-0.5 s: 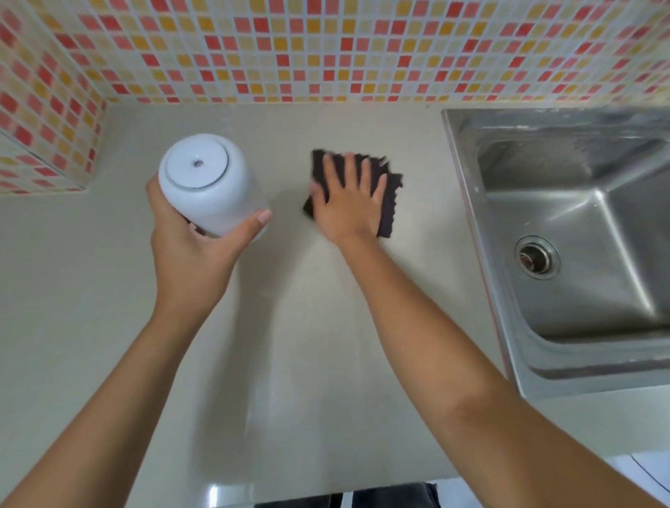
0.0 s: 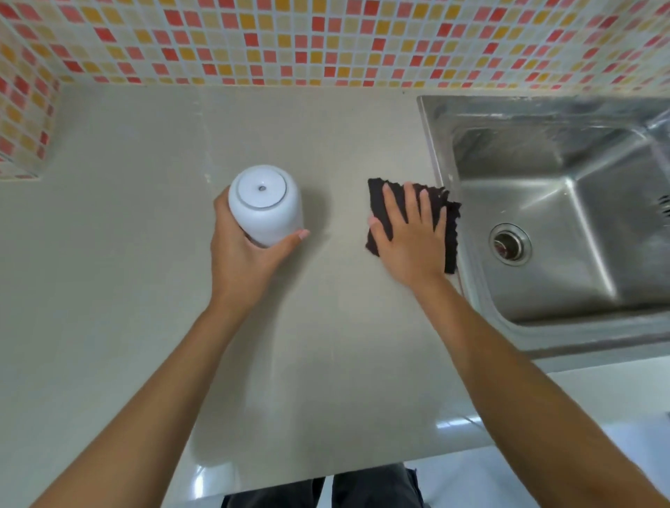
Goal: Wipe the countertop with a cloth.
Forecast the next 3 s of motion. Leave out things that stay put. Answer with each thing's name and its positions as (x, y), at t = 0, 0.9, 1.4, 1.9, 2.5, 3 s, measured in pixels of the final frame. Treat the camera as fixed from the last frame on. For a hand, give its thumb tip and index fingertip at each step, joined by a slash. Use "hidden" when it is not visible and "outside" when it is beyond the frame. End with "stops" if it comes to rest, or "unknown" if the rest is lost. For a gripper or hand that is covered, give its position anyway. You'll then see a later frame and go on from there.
white cylindrical humidifier: (266, 205) (310, 210) stops
dark cleaning cloth: (414, 223) (430, 245) (535, 236) outside outside outside
left hand: (306, 230)/(244, 181) (332, 288)/(322, 264) (565, 191)/(559, 221) outside outside outside
right hand: (377, 219)/(391, 189) (433, 229)/(426, 222) (564, 172)/(524, 188) outside outside outside

